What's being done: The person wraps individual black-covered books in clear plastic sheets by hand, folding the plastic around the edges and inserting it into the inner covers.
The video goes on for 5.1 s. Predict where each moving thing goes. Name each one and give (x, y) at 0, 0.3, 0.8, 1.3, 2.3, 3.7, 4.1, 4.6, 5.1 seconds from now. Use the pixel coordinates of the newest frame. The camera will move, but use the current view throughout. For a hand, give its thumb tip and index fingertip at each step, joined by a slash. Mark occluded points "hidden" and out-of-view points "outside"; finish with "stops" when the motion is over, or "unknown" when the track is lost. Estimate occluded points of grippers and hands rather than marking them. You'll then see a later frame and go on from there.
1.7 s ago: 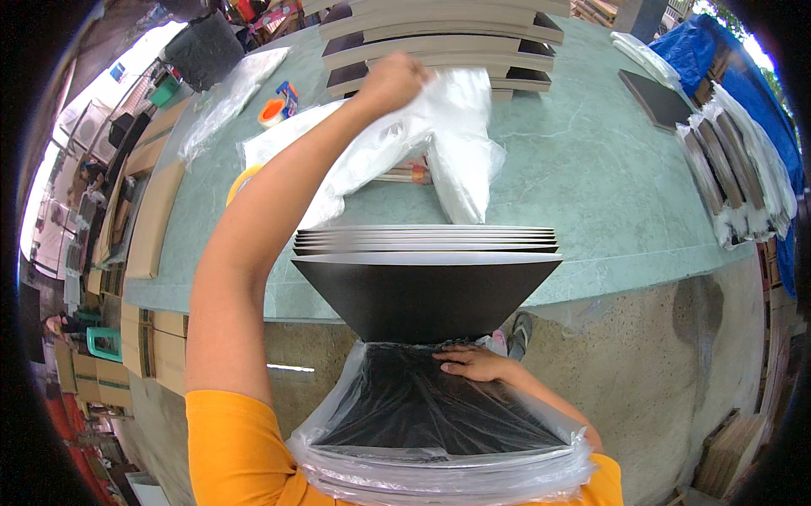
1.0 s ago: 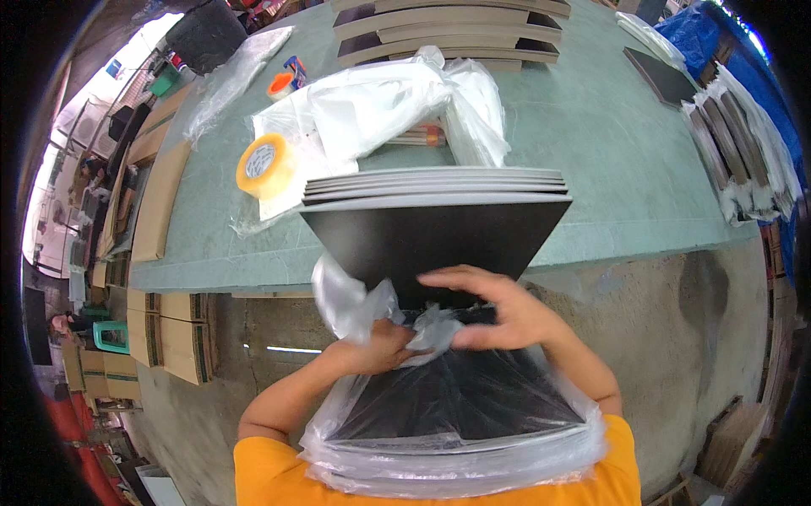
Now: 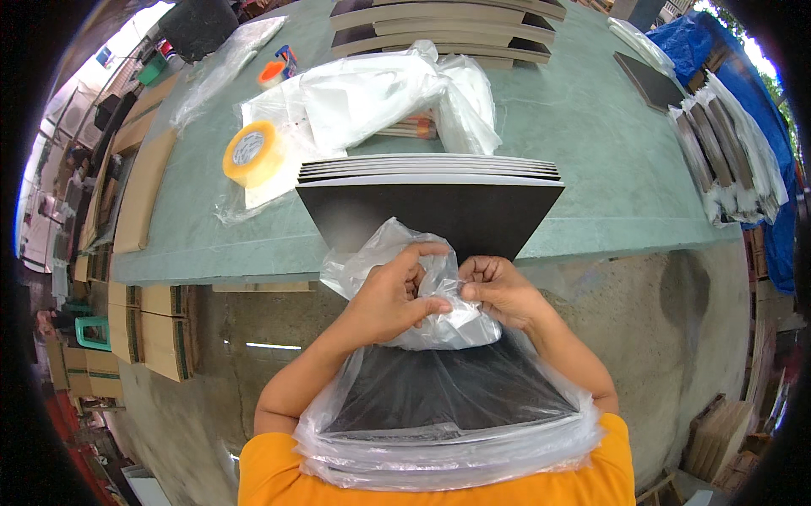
bunch of clear plastic bags: (405, 285) (412, 296) (363, 294) (296, 275) (323, 292) (305, 349) (316, 382) (320, 324) (381, 299)
clear plastic bag: hidden hidden (448, 271) (421, 259) (466, 310) (435, 318) (447, 343) (446, 381) (445, 384)
black and white board: (433, 221) (433, 221) (433, 221) (433, 221) (433, 221) (438, 329) (449, 347) (446, 381) (445, 384)
left hand: (452, 311)/(446, 259) (385, 299)/(385, 287) (334, 272)/(330, 254) (264, 234)/(258, 230) (365, 364)/(371, 352) (326, 325)/(344, 312) (350, 304)/(347, 298) (412, 324)/(410, 321) (375, 238)/(373, 227)
right hand: (457, 290)/(457, 286) (492, 263)/(483, 267) (491, 274)/(487, 283) (510, 299)/(514, 306) (526, 315)/(518, 302) (544, 302)/(540, 297) (513, 294)/(508, 290) (462, 339)/(452, 322) (463, 318)/(460, 304)

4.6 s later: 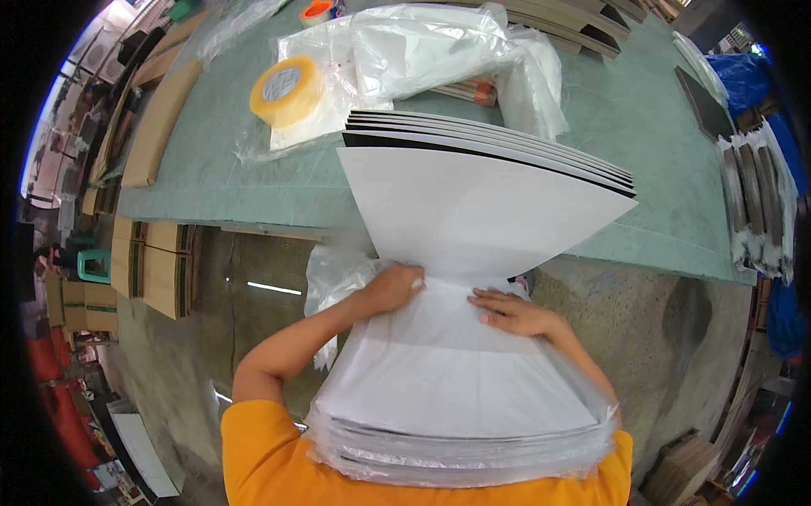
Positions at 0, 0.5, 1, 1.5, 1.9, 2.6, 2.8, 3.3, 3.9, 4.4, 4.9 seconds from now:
bunch of clear plastic bags: (335, 285) (419, 275) (460, 273) (484, 284) (402, 266) (464, 281) (466, 277) (325, 236) (305, 220) (343, 240) (351, 268)
clear plastic bag: (459, 364) (485, 387) stops
clear plastic bag: hidden hidden hidden hidden hidden hidden hidden (499, 277) (464, 239) (523, 187) (477, 311)
black and white board: (459, 364) (485, 387) stops
left hand: (434, 298)/(431, 294) (431, 208)/(424, 194) (427, 295)/(446, 226) (479, 299)/(485, 219) (336, 238)/(345, 209) (479, 295)/(495, 218) (473, 289)/(489, 213) (290, 213)/(276, 175) (333, 181)/(312, 170) (499, 263)/(499, 252) (383, 364)/(406, 344)
right hand: (483, 323)/(474, 301) (501, 309)/(499, 292) (525, 271)/(520, 278) (516, 254)/(502, 259) (594, 291)/(570, 287) (529, 300)/(527, 259) (519, 299)/(521, 272) (593, 269)/(582, 272) (557, 284)/(556, 306) (539, 288)/(525, 275) (551, 324)/(548, 316)

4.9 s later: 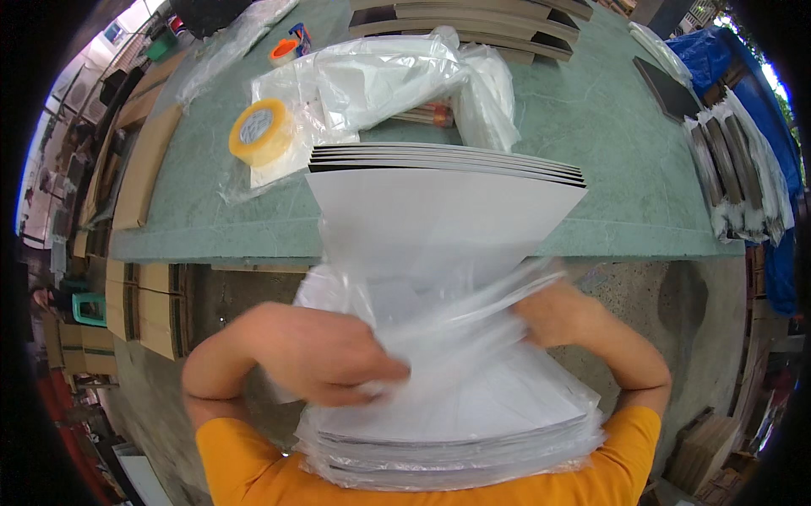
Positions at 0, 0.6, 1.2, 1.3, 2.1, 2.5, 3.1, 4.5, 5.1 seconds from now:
bunch of clear plastic bags: (323, 293) (266, 265) (283, 293) (289, 293) (307, 340) (309, 301) (383, 308) (297, 285) (329, 282)
clear plastic bag: (450, 323) (442, 281) (431, 235) (442, 244) (439, 358) (447, 372) (455, 397) stops
clear plastic bag: hidden hidden hidden hidden hidden hidden hidden (427, 291) (471, 328)
black and white board: (446, 221) (446, 221) (430, 227) (443, 251) (439, 358) (447, 372) (455, 397) stops
left hand: (362, 379)/(383, 359) (330, 303)/(330, 301) (276, 235)/(288, 169) (281, 249)/(302, 192) (326, 310)/(325, 297) (412, 308)/(406, 302) (418, 240)/(411, 238) (244, 225)/(244, 230) (483, 328)/(466, 314)
right hand: (528, 325)/(524, 318) (519, 311)/(526, 293) (595, 246)/(585, 187) (595, 262)/(590, 217) (550, 298)/(540, 299) (461, 323)/(456, 305) (457, 321)/(433, 284) (520, 286)/(511, 290) (504, 296)/(499, 305)

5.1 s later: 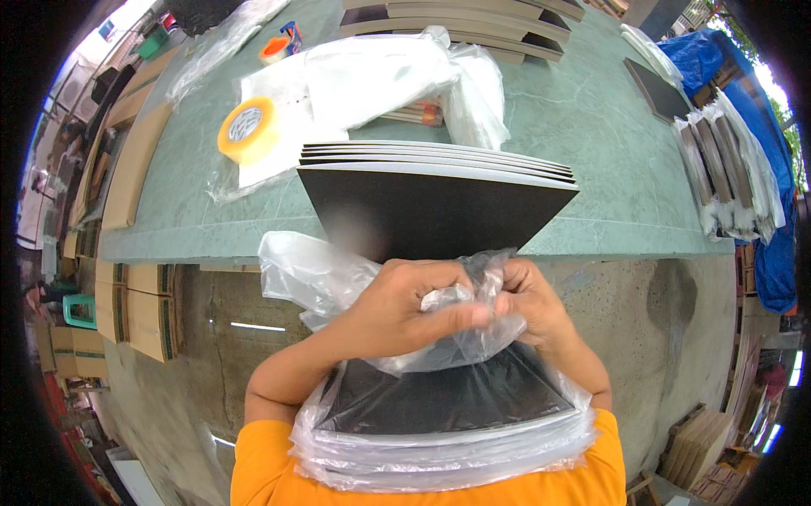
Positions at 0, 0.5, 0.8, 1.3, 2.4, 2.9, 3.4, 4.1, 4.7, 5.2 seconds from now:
bunch of clear plastic bags: (323, 276) (270, 265) (285, 265) (326, 291) (310, 289) (283, 302) (293, 339) (292, 318) (339, 278) (407, 310)
clear plastic bag: (463, 323) (422, 246) (496, 299) (449, 328) (385, 237) (420, 268) (431, 370) (434, 361) stops
black and white board: (437, 215) (437, 215) (437, 215) (437, 215) (437, 215) (423, 290) (430, 352) (434, 361) stops
left hand: (474, 322)/(457, 308) (463, 324)/(457, 298) (458, 301)/(451, 295) (363, 405)/(386, 400) (242, 196)/(230, 156) (280, 262)/(293, 226) (317, 338)/(337, 328) (304, 301)/(309, 283) (438, 247)/(437, 243) (399, 299)/(406, 284)
right hand: (495, 292)/(490, 301) (510, 319)/(511, 303) (531, 324)/(510, 311) (493, 345)/(497, 332) (568, 263)/(557, 223) (596, 283)/(591, 267) (556, 364)/(546, 354) (545, 294)/(530, 307) (419, 312)/(416, 301) (455, 322)/(436, 277)

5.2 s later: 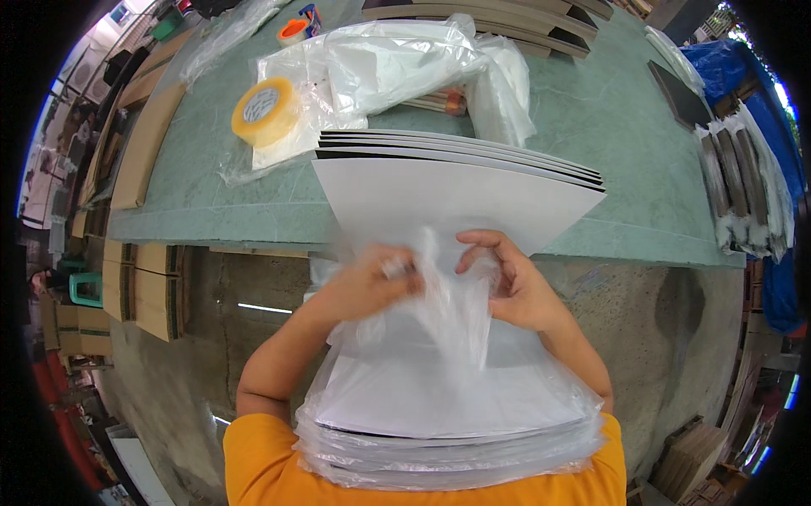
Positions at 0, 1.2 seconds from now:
bunch of clear plastic bags: (424, 304) (287, 274)
left hand: (417, 292)/(424, 277) (292, 211)/(285, 219)
right hand: (472, 319)/(457, 271) (525, 268)/(519, 271)

